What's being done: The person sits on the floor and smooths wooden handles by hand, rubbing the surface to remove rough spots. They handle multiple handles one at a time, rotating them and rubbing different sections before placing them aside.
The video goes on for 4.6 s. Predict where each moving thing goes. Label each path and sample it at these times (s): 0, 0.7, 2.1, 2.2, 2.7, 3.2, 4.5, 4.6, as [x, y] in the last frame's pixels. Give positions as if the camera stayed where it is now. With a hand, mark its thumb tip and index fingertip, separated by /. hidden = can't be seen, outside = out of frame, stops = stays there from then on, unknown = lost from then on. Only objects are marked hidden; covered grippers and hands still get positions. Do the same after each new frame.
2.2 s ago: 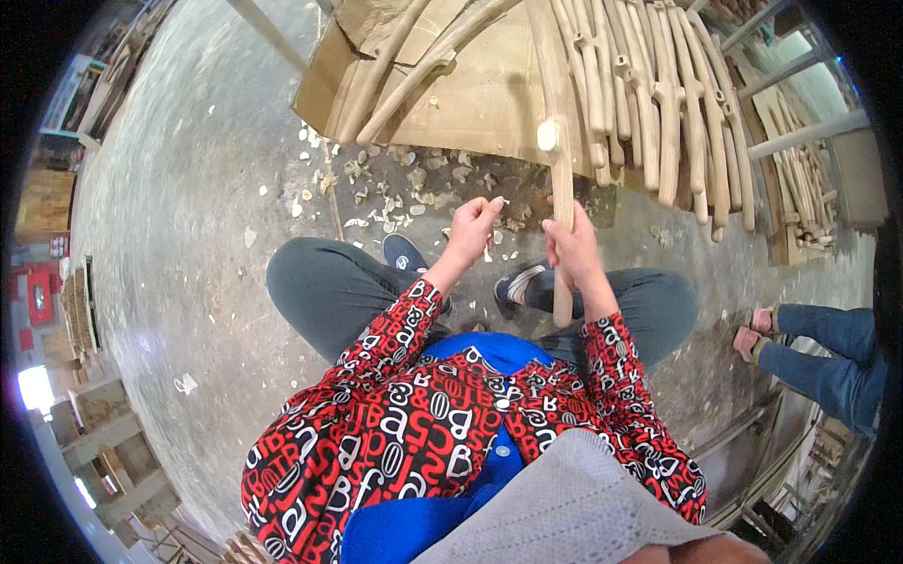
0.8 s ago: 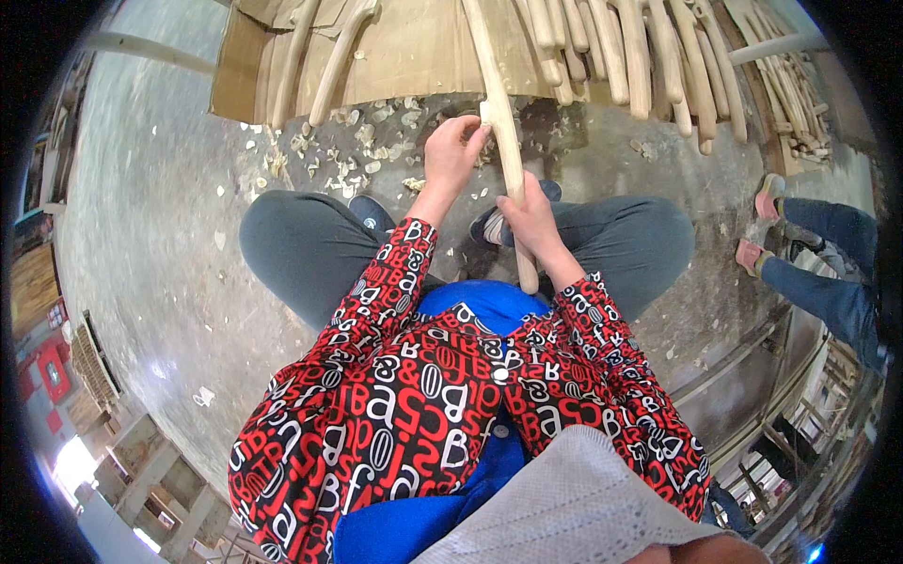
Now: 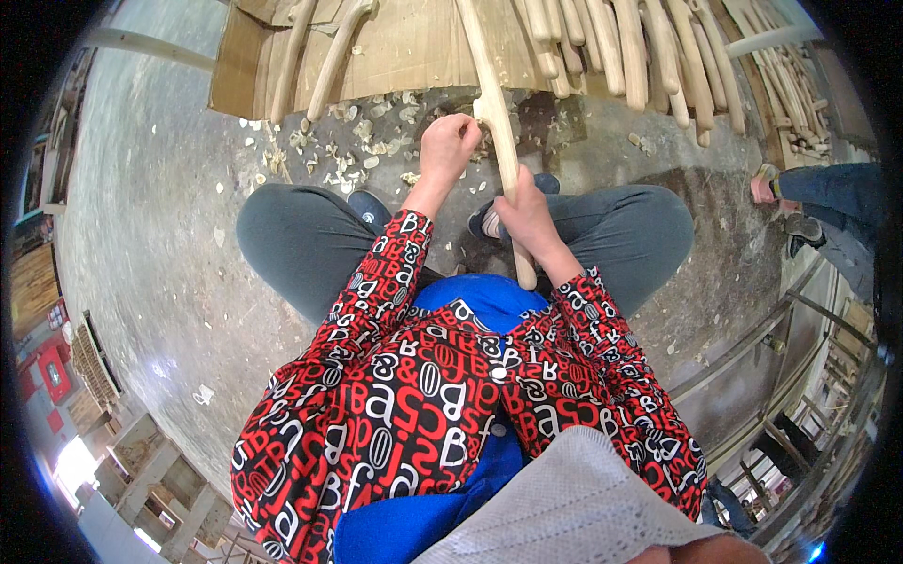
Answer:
wooden handle with side socket: [494, 109] [493, 110] [510, 133] [512, 133] [510, 134] [508, 135] [511, 131] [513, 129]
left hand: [476, 123]/[472, 124] [482, 127]/[473, 128] [494, 127]/[490, 123] [496, 128]/[493, 123] [490, 128]/[492, 128] [486, 131]/[483, 139] [483, 133]/[484, 140] [475, 130]/[478, 133]
right hand: [501, 196]/[513, 174] [502, 197]/[518, 161] [525, 221]/[538, 188] [526, 222]/[539, 189] [524, 222]/[538, 188] [522, 221]/[537, 186] [521, 219]/[528, 189] [527, 217]/[520, 188]

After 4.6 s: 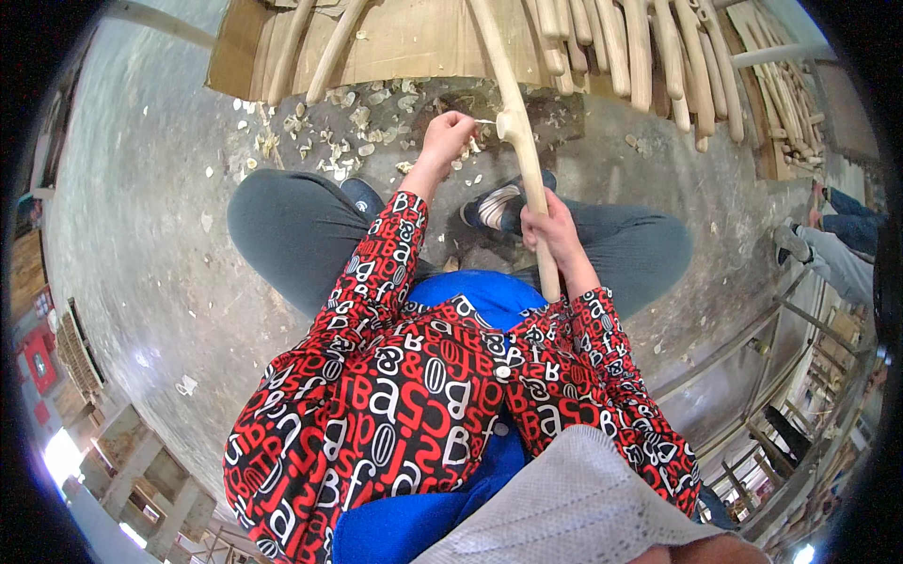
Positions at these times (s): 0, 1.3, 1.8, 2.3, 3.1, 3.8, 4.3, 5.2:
wooden handle with side socket: [518, 124] [527, 106] [553, 107] [533, 114] [523, 118] [523, 123] stops
left hand: [476, 123]/[479, 126] [520, 118]/[510, 121] [457, 74]/[467, 78] [521, 116]/[508, 114] [504, 109]/[508, 124] [504, 122]/[518, 138] [502, 120]/[513, 138] [500, 128]/[497, 132]
right hand: [526, 215]/[519, 185] [540, 197]/[509, 178] [576, 198]/[542, 174] [546, 208]/[525, 188] [528, 214]/[533, 197] [527, 215]/[542, 199] [527, 216]/[544, 198] [527, 220]/[547, 191]

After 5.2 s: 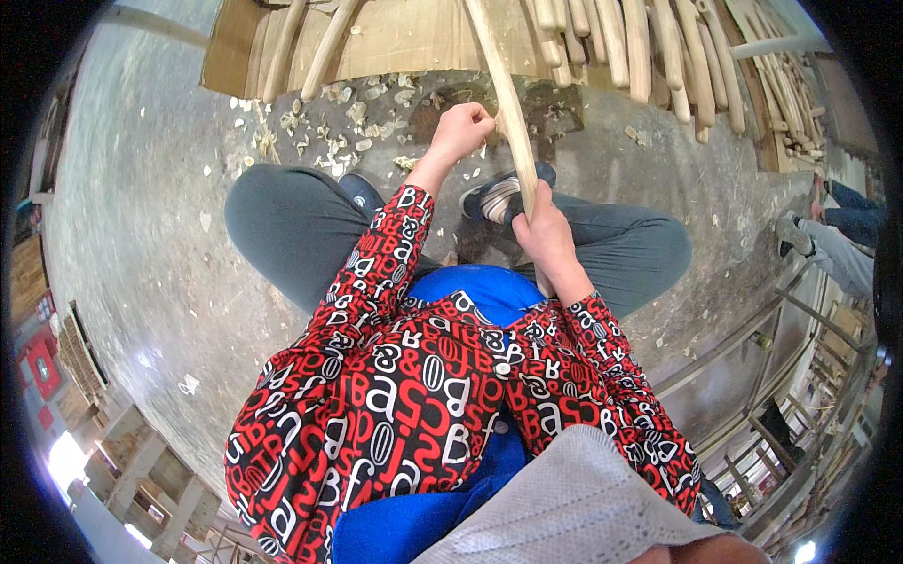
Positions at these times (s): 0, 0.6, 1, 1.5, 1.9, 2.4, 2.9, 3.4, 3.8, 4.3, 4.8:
wooden handle with side socket: [514, 118] [527, 111] [530, 109] [506, 97] [507, 98] [513, 99] [521, 105] stops
left hand: [492, 121]/[488, 125] [488, 123]/[494, 128] [508, 121]/[513, 115] [474, 103]/[475, 109] [491, 108]/[485, 101] [492, 110]/[490, 104] [490, 111]/[498, 102] [500, 117]/[502, 109] [500, 117]/[500, 111] [460, 82]/[457, 75] [510, 121]/[509, 113]
right hand: [522, 214]/[542, 184] [544, 202]/[514, 182] [547, 201]/[515, 186] [508, 197]/[498, 183] [505, 196]/[497, 181] [503, 198]/[496, 182] [518, 211]/[506, 192] [512, 208]/[505, 193] [511, 208]/[506, 194] [515, 213]/[506, 196] [518, 215]/[509, 199]

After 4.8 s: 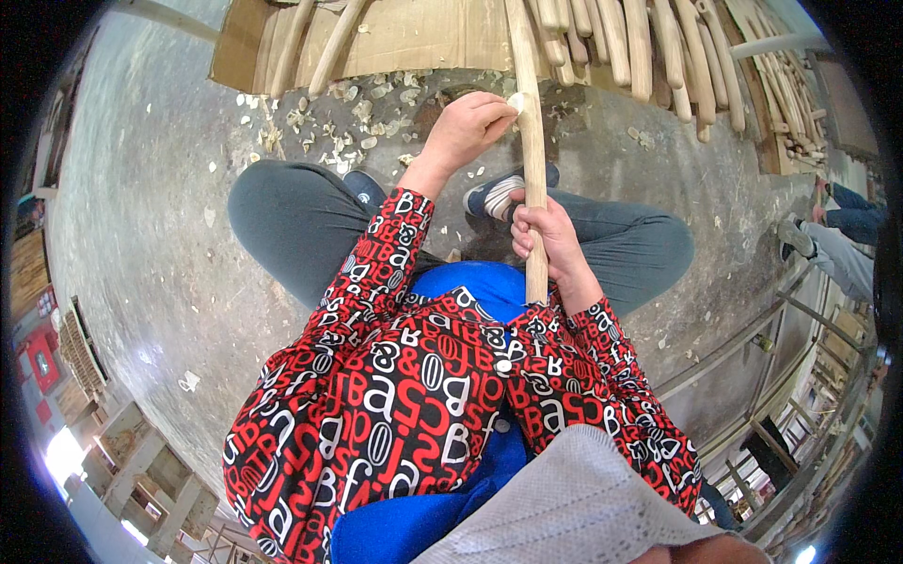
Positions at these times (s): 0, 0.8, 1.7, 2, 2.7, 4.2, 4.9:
wooden handle with side socket: [529, 106] [530, 108] [525, 108] [527, 106] [552, 111] [525, 126] [523, 123]
left hand: [515, 119]/[514, 111] [513, 115]/[508, 110] [492, 100]/[502, 105] [477, 85]/[500, 93] [495, 110]/[499, 107] [532, 117]/[538, 109] [527, 114]/[532, 102]
right hand: [521, 211]/[513, 197] [520, 210]/[513, 195] [516, 208]/[510, 192] [520, 208]/[512, 192] [582, 203]/[546, 187] [561, 210]/[520, 208] [560, 209]/[518, 207]

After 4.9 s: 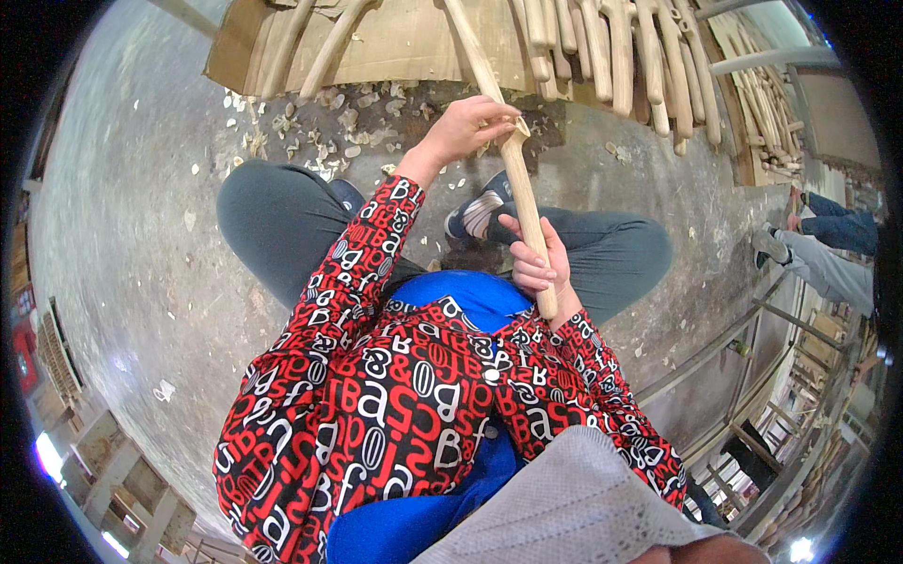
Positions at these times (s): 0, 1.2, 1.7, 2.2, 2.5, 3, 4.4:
wooden handle with side socket: [509, 135] [510, 141] [509, 142] [508, 140] [510, 136] [525, 109] hidden
wooden handle with taped socket: [340, 31] [340, 31] [340, 31] [340, 31] [340, 31] [340, 31] outside
crumpled wad of tape scraps: hidden hidden hidden hidden hidden [446, 130] [397, 111]
left hand: [514, 127]/[519, 115] [514, 130]/[520, 125] [515, 130]/[520, 123] [511, 128]/[518, 122] [502, 118]/[512, 111] [436, 87]/[436, 102] [351, 88]/[379, 80]
right hand: [542, 219]/[502, 217] [540, 221]/[499, 223] [540, 220]/[499, 222] [538, 220]/[496, 221] [539, 220]/[497, 221] [561, 216]/[529, 213] [447, 90]/[454, 63]

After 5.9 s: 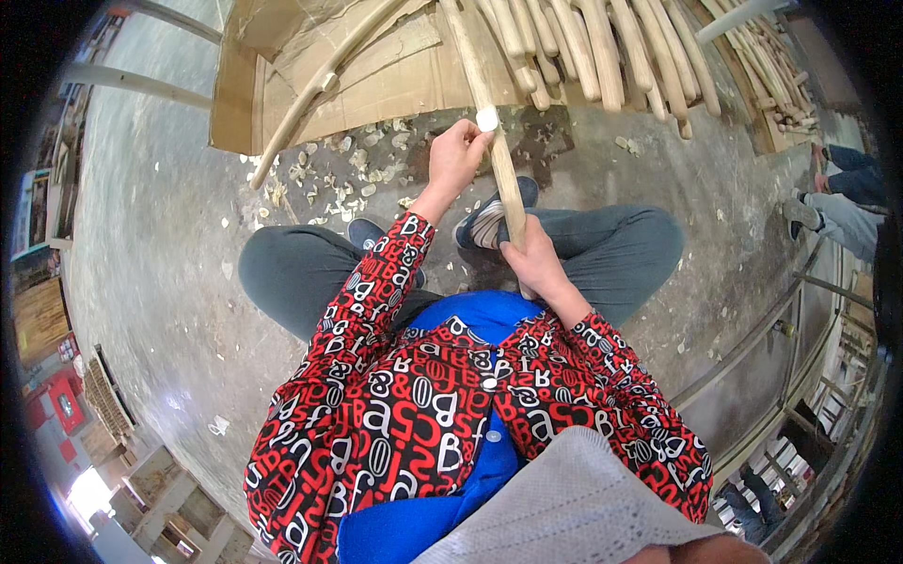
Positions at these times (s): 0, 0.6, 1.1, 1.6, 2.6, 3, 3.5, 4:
wooden handle with taped socket: [490, 124] [503, 138] [506, 142] [510, 147] [510, 144] [508, 140] [506, 144] [501, 147]
left hand: [494, 134]/[481, 137] [462, 101]/[466, 100] [486, 124]/[477, 126] [496, 134]/[491, 136] [503, 129]/[495, 123] [521, 176]/[514, 171] [495, 136]/[484, 135] [484, 141]/[470, 143]
right hand: [506, 241]/[519, 220] [531, 254]/[545, 219] [528, 254]/[543, 219] [528, 258]/[542, 221] [529, 253]/[526, 235] [527, 254]/[528, 238] stops

